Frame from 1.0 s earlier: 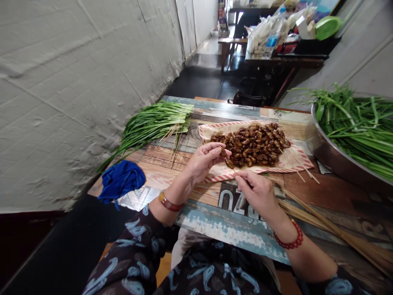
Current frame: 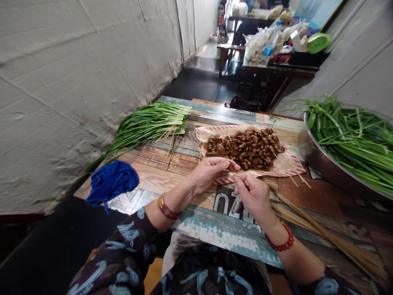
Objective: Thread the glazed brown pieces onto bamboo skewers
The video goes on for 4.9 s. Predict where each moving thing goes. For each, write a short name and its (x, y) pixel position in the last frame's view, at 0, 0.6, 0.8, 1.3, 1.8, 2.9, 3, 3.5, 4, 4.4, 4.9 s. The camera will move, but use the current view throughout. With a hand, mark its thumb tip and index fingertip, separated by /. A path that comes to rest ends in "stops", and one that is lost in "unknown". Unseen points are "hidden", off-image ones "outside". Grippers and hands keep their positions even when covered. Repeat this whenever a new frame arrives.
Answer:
bamboo skewer with glazed pieces: (232, 169) (226, 166) (226, 166) (226, 167) (228, 167) (224, 166) (225, 167) (231, 160) (242, 158) (237, 163) (232, 160)
glazed brown piece: (231, 166) (220, 153) (220, 154) (221, 155) (224, 159) (219, 156) (220, 157) (230, 157) stops
left hand: (232, 165)/(236, 167) (219, 151)/(221, 147) (219, 152)/(221, 149) (220, 154)/(222, 150) (221, 153)/(226, 151) (220, 152)/(222, 152) (220, 152)/(223, 152) (211, 144)/(215, 142) (225, 162)/(227, 161) (229, 167)/(227, 171) (224, 155)/(225, 152)
right hand: (236, 179)/(233, 184) (235, 180)/(232, 188) (234, 180)/(232, 188) (235, 179)/(233, 189) (234, 179)/(232, 186) (232, 180)/(230, 185) (233, 180)/(231, 186) (239, 177)/(237, 181) (249, 174)/(246, 176) (245, 175)/(240, 178) (243, 175)/(238, 178)

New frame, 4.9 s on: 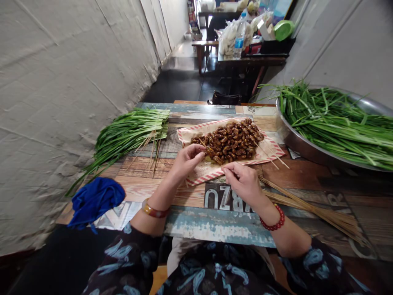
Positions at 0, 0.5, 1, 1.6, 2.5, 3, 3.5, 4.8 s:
bamboo skewer with glazed pieces: (214, 157) (210, 158) (207, 159) (205, 165) (207, 164) (206, 164) (205, 165) (203, 165)
glazed brown piece: (211, 152) (207, 155) (207, 158) (205, 163) stops
glazed brown piece: (203, 151) (198, 150) (190, 146) (188, 148) (191, 147) (194, 150) (191, 149) (192, 153)
left hand: (206, 154)/(207, 151) (202, 154)/(201, 148) (192, 149)/(192, 139) (187, 145)/(188, 143) (190, 147)/(191, 143) (193, 149)/(193, 146) (190, 149)/(193, 146) (189, 148)/(197, 146)
right hand: (225, 169)/(222, 174) (223, 171)/(220, 176) (222, 174)/(219, 178) (221, 180)/(216, 180) (222, 179)/(217, 179) (220, 178)/(216, 180) (220, 180)/(215, 180) (217, 182)/(212, 182)

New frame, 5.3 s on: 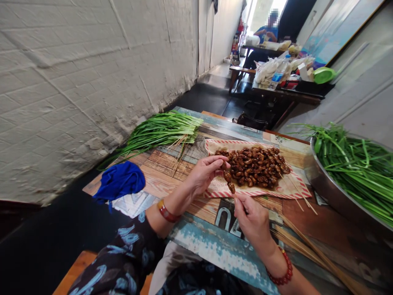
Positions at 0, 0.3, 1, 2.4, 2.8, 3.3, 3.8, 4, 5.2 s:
glazed brown piece: (223, 166) (223, 166) (225, 166) (233, 174) (229, 161) (225, 164) (227, 166) (222, 167) (227, 168)
left hand: (225, 161)/(227, 160) (225, 162)/(227, 160) (226, 161)/(229, 159) (238, 175)/(242, 179) (227, 161)/(235, 160) (225, 161)/(230, 162) (225, 162)/(232, 159) (214, 152)/(222, 151) (223, 161)/(232, 159)
right hand: (238, 200)/(231, 198) (237, 197)/(232, 198) (237, 195)/(231, 197) (239, 192)/(234, 197) (238, 193)/(233, 197) (236, 195)/(232, 199) (237, 196)/(233, 200) (234, 197)/(231, 202) (236, 195)/(232, 197)

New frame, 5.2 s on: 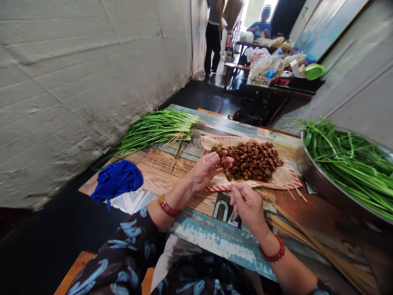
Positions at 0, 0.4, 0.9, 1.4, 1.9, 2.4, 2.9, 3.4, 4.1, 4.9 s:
bamboo skewer with glazed pieces: (227, 170) (229, 169) (225, 164) (224, 164) (223, 166) (225, 164) (254, 154) (277, 158) hidden hidden
glazed brown piece: (223, 162) (223, 158) (222, 153) (221, 158) (221, 159) (224, 154) (251, 144) hidden hidden hidden
left hand: (220, 156)/(228, 154) (229, 165)/(228, 165) (220, 152)/(226, 152) (218, 150)/(223, 150) (217, 150)/(222, 150) (225, 157)/(226, 154) (221, 151)/(224, 148) (218, 150)/(221, 149) stops
right hand: (233, 188)/(228, 190) (233, 186)/(229, 187) (234, 187)/(230, 192) (234, 187)/(230, 194) (234, 188)/(230, 194) (235, 186)/(229, 191) (262, 175)/(256, 176) (292, 171)/(287, 173) (292, 199)/(288, 199) (295, 218)/(292, 220)

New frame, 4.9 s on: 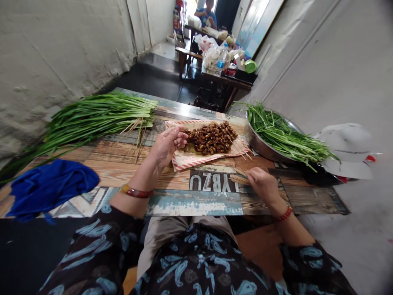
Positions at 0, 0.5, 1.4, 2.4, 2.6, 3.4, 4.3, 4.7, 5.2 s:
bamboo skewer: hidden hidden (240, 163) (218, 153) (199, 147) (202, 145) (207, 143) (209, 143) (204, 145)
left hand: (182, 130)/(184, 129) (213, 143)/(212, 138) (244, 169)/(240, 170) (210, 152)/(206, 155) (186, 143)/(185, 144) (190, 141)/(193, 140) (183, 149)/(183, 146) (192, 141)/(191, 139) (196, 139)/(195, 137)
right hand: (247, 174)/(246, 176) (242, 171)/(243, 174) (243, 170)/(239, 171) (253, 173)/(250, 174) (258, 175)/(256, 177) (215, 156)/(208, 151) (212, 154)/(205, 153) (213, 154)/(207, 149) (213, 159)/(206, 149)

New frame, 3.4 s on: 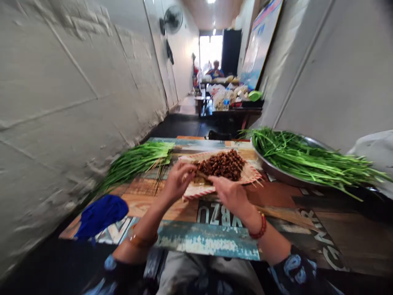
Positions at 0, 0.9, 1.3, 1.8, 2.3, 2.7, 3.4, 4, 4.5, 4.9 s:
bamboo skewer: (204, 175) (213, 172) (215, 172) (208, 174) (207, 177) (207, 178) (207, 177) (209, 179) stops
glazed brown piece: hidden hidden (197, 169) (201, 171) (202, 171) (202, 172) (202, 171) (204, 173) stops
left hand: (194, 173)/(197, 171) (195, 178)/(196, 175) (199, 172)/(199, 169) (200, 170)/(202, 168) (201, 170)/(202, 169) (201, 171)/(202, 169) (201, 170)/(201, 169) (203, 172)/(204, 170) stops

